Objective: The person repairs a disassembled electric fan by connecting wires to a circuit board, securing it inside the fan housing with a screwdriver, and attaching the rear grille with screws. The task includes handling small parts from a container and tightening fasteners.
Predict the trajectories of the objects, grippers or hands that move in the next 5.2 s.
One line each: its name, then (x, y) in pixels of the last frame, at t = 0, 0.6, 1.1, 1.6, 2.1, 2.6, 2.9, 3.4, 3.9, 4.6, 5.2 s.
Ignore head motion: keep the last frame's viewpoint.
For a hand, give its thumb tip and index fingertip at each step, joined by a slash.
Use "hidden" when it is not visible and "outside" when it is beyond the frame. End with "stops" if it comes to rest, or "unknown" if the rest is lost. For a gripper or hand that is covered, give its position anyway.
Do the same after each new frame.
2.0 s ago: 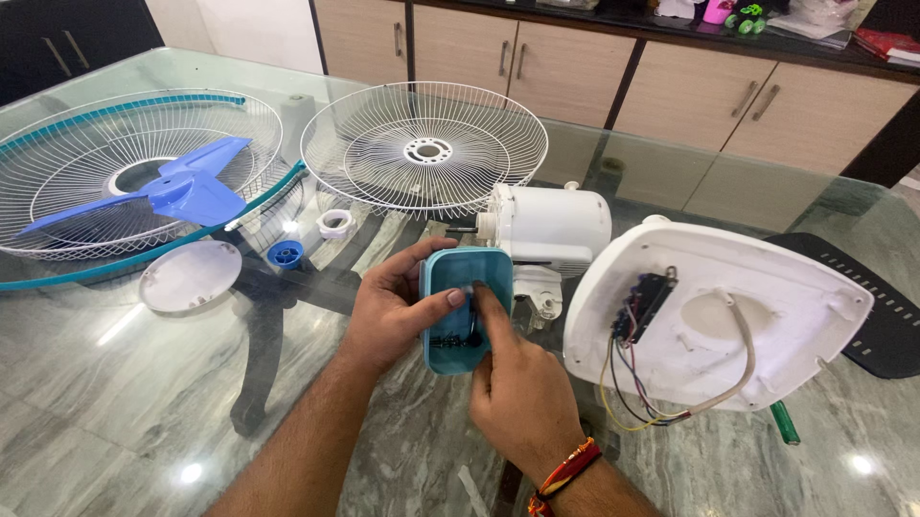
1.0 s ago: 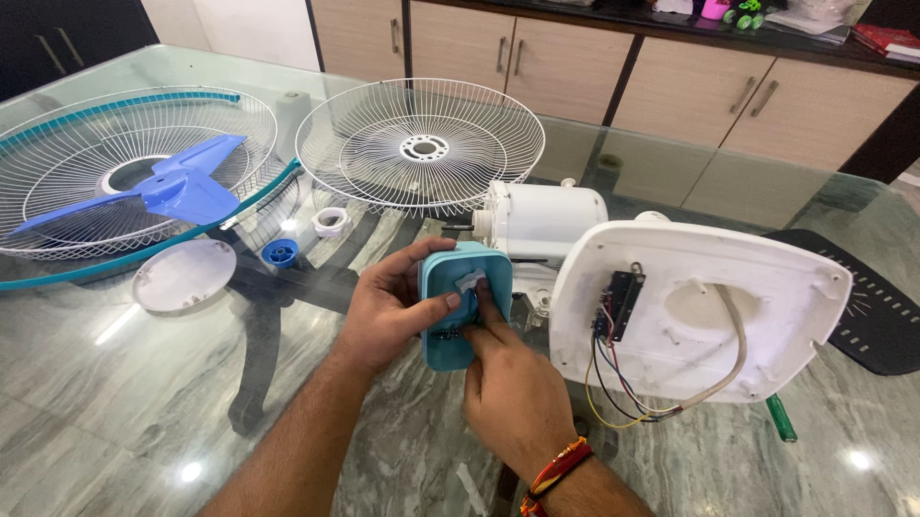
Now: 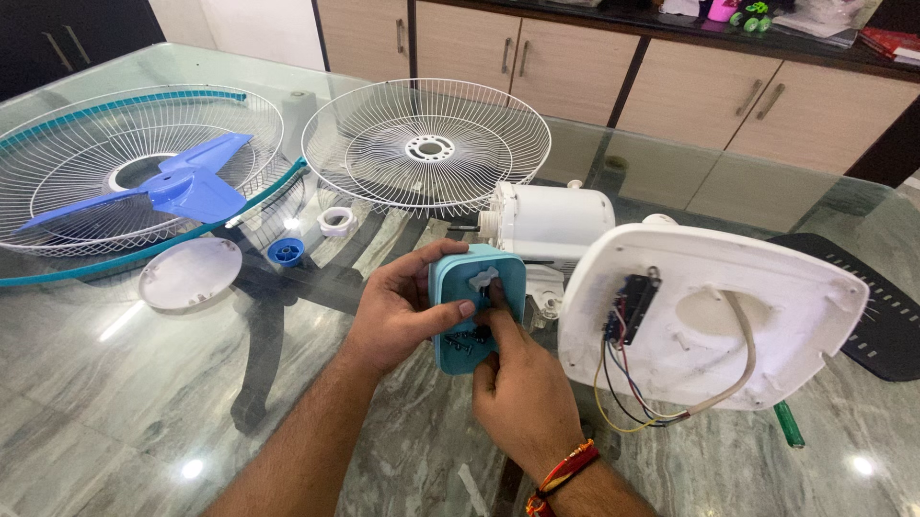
teal plastic container: (476, 309) (476, 308) (477, 309) (477, 308) (468, 300) (462, 287) (460, 315) (452, 363) (445, 361) (438, 369) (445, 337)
small white plastic clip: (483, 279) (482, 277) (483, 277) (486, 277) (434, 382) stops
left hand: (469, 312)/(466, 250) (467, 311)/(464, 249) (466, 313)/(467, 247) (465, 310)/(466, 248) (461, 296)/(453, 235) (431, 264)/(400, 267) (418, 351)/(407, 344) (441, 316)/(458, 276) (441, 312)/(459, 294) (455, 331)/(465, 297) (435, 302)/(434, 271)
right hand: (490, 366)/(489, 303) (488, 361)/(470, 304) (485, 375)/(456, 330) (487, 375)/(472, 323) (483, 372)/(484, 310) (480, 347)/(491, 315) (513, 343)/(548, 265) (509, 328)/(495, 283) (483, 362)/(476, 352) (475, 366)/(464, 342) (470, 362)/(492, 315)

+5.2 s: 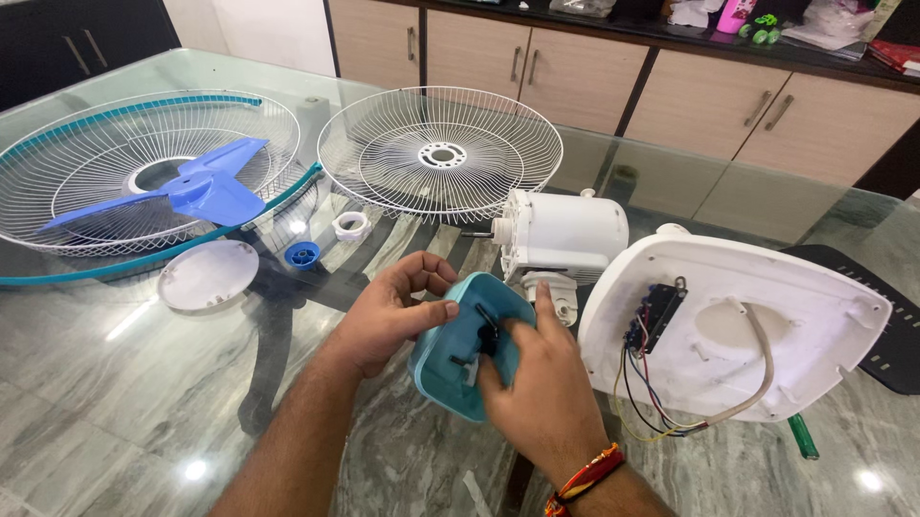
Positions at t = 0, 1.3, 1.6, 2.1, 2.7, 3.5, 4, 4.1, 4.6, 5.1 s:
teal plastic container: (463, 346) (470, 354) (471, 354) (472, 359) (468, 366) (466, 355) (466, 366) (466, 367) (466, 368) (462, 349)
small metal screw: hidden hidden hidden hidden hidden (495, 332) (476, 341) (477, 347) (480, 376) (480, 343)
left hand: (454, 311)/(452, 279) (459, 316)/(462, 284) (460, 317)/(462, 285) (462, 319)/(466, 287) (467, 331)/(470, 296) (456, 320)/(463, 287) (458, 323)/(468, 297) (458, 323)/(467, 296) (467, 327)/(469, 298) (440, 307)/(450, 290)
right hand: (487, 371)/(508, 325) (490, 378)/(504, 338) (491, 383)/(476, 347) (497, 360)/(488, 349) (482, 380)/(486, 361) (498, 341)/(500, 325) (480, 349)/(477, 337) (485, 353)/(483, 351) (485, 386)/(491, 374) (482, 349)/(484, 345)

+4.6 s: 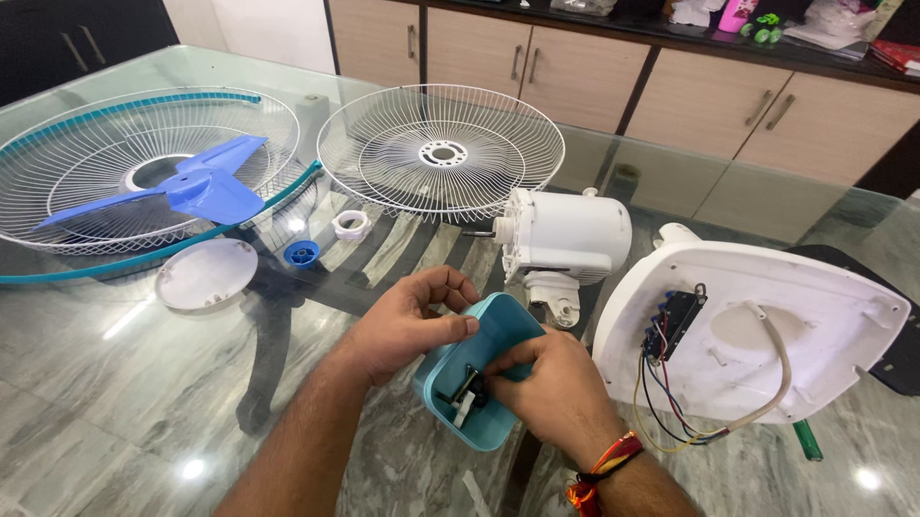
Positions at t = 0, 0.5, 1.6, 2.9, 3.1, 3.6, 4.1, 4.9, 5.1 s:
teal plastic container: (471, 371) (467, 351) (523, 383) stops
white fan base with motor housing: (746, 333) (746, 333) (812, 376) (817, 402) stops
small metal screw: (484, 378) (485, 344) (748, 406) hidden hidden (783, 370) (763, 352) stops
left hand: (473, 329)/(474, 299) (444, 308)/(454, 291) (710, 339)/(669, 268) (731, 340)/(701, 335) (742, 339)/(707, 330) (742, 343)/(708, 333) (732, 340)/(714, 329) stops
right hand: (490, 388)/(496, 376) (487, 351)/(489, 347) (744, 415)/(753, 405) (737, 413)/(749, 347) (737, 414)/(750, 347) (786, 388)/(783, 371) (776, 366)/(784, 343) (769, 366)/(794, 337) (773, 361)/(790, 338)

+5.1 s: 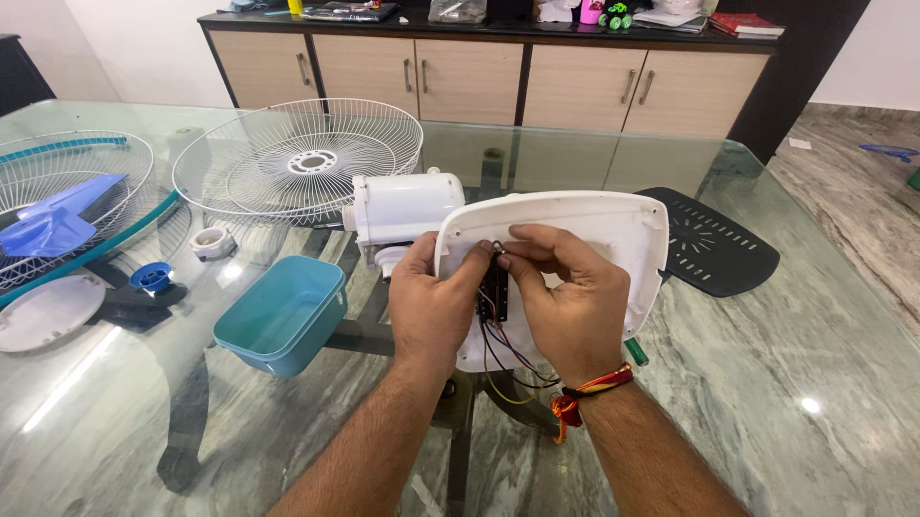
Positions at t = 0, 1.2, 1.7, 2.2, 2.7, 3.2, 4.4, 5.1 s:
white fan base with motor housing: (549, 280) (553, 280) (552, 280) (552, 280) (554, 280) (557, 281) (536, 287) (517, 274)
green screwdriver: (635, 350) (635, 350) (635, 350) (635, 350) hidden hidden (633, 347) (570, 319)
left hand: (485, 245)/(479, 242) (485, 247)/(478, 242) (484, 248)/(477, 245) (485, 249)/(475, 246) (488, 251)/(478, 249) (489, 249)/(485, 249) (491, 255)/(474, 246) (467, 257)/(451, 250)
right hand: (510, 255)/(512, 231) (507, 259)/(499, 240) (501, 260)/(495, 244) (505, 260)/(507, 245) (513, 256)/(539, 210) (507, 255)/(507, 242) (621, 354)/(650, 332) (542, 314)/(550, 301)

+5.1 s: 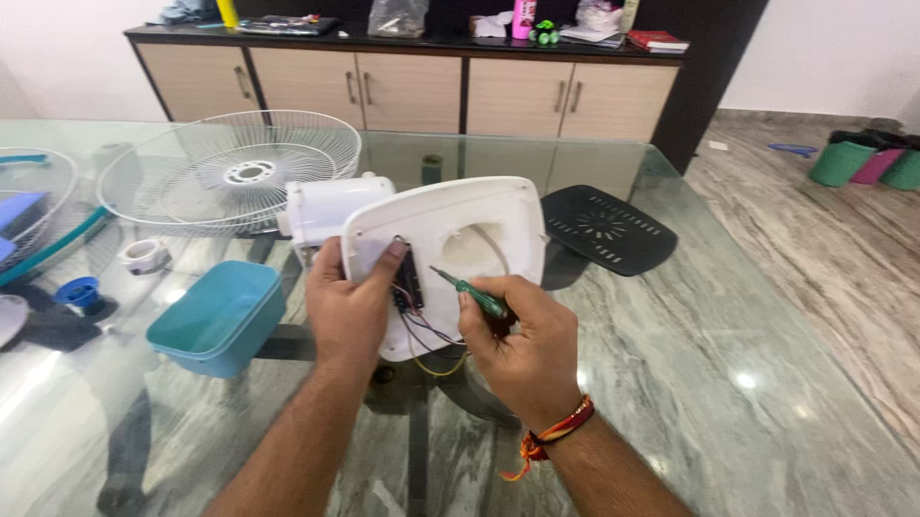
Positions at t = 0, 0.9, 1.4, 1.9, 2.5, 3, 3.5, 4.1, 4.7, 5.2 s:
green screwdriver: (477, 296) (442, 274) (434, 269) (449, 270) (407, 256) (399, 253) (409, 257) (402, 251) stops
left hand: (396, 251)/(382, 246) (401, 245)/(387, 242) (399, 245)/(386, 248) (405, 253)/(390, 248) (392, 250)/(380, 248) (390, 249)/(380, 246) (388, 246)/(382, 246) (378, 240)/(378, 243) stops
right hand: (462, 298)/(470, 286) (439, 282)/(447, 269) (431, 277)/(440, 266) (434, 258)/(446, 259) (414, 270)/(446, 278) (412, 261)/(438, 260) (419, 266)/(442, 271) (409, 262)/(435, 260) (411, 263)/(434, 266) (416, 251)/(431, 284)

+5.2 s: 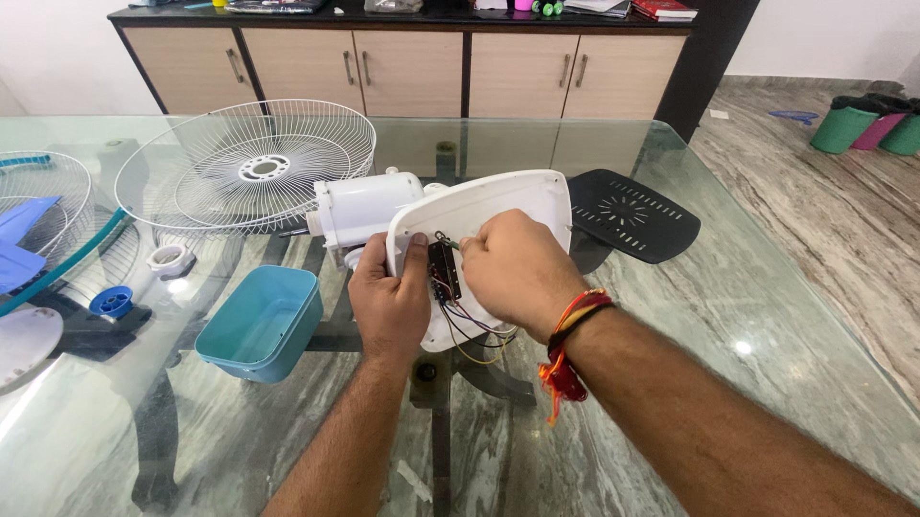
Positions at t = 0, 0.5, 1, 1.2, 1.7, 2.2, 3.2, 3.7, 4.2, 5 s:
green screwdriver: (459, 246) (455, 245) (459, 243) (452, 242) (457, 243) (461, 244) (466, 245) (460, 245) (454, 241) (483, 250)
left hand: (419, 239)/(421, 245) (420, 238)/(418, 239) (421, 240)/(419, 243) (421, 241)/(418, 243) (422, 239)/(420, 237) (424, 239)/(421, 238) (423, 234)/(419, 238) (439, 236)/(426, 244) (440, 242)/(428, 241) (434, 234)/(423, 246)
right hand: (466, 245)/(479, 275) (465, 259)/(482, 260) (463, 240)/(480, 272) (457, 238)/(472, 241) (462, 245)/(481, 248) (468, 235)/(475, 244) (470, 257)/(477, 248) (462, 237)/(470, 244) (459, 242)/(458, 245) (470, 247)/(488, 246)

